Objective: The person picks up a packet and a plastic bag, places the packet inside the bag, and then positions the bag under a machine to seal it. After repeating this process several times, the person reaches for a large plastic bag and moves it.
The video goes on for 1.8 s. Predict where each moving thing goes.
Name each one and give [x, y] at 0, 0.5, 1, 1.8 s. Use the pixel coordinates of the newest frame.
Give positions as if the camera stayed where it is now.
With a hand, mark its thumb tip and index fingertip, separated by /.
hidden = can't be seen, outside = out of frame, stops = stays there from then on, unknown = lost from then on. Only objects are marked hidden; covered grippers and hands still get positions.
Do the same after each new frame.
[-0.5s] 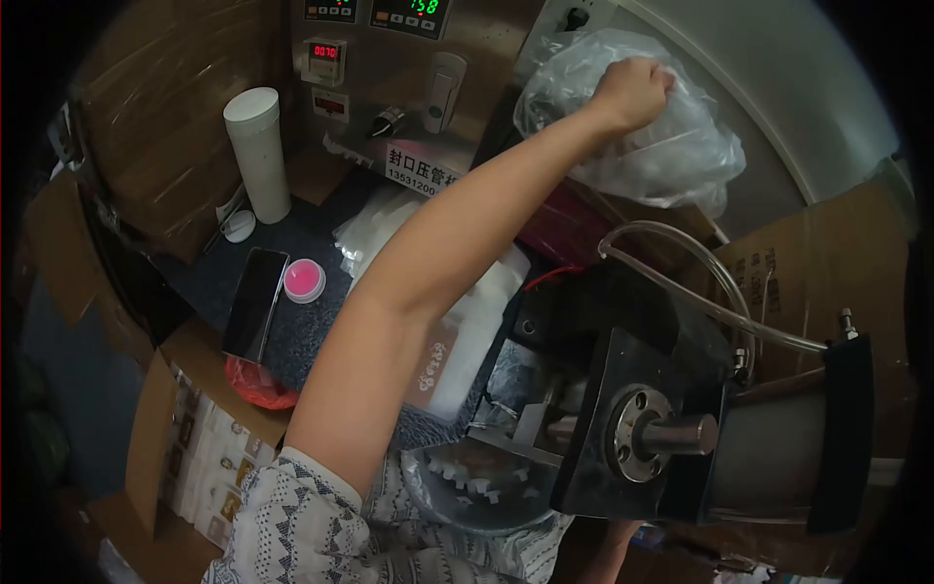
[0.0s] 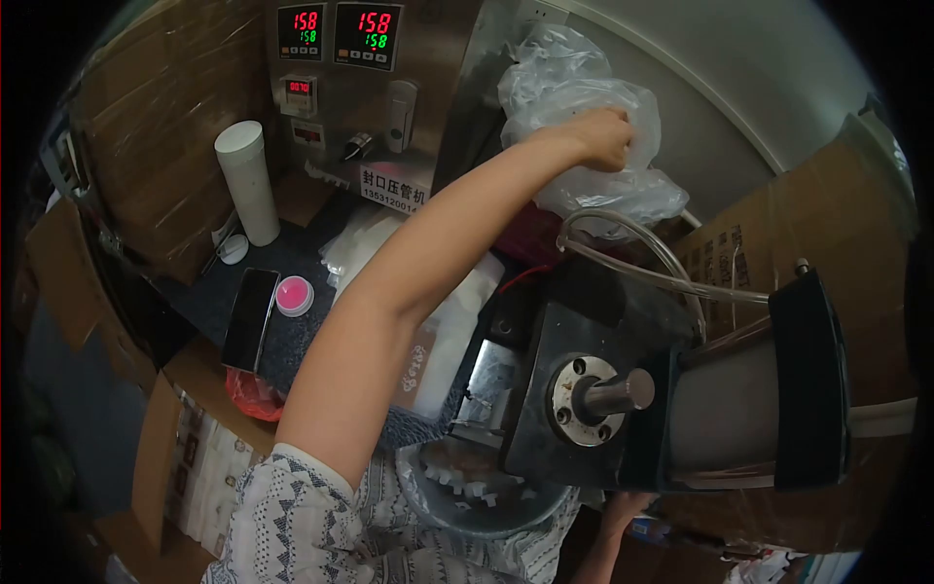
large translucent plastic bag: [587, 128] [581, 135] [609, 165] [628, 183]
left hand: [625, 150]/[631, 136] [633, 121]/[628, 104] [485, 231]/[427, 150] [597, 124]/[596, 118]

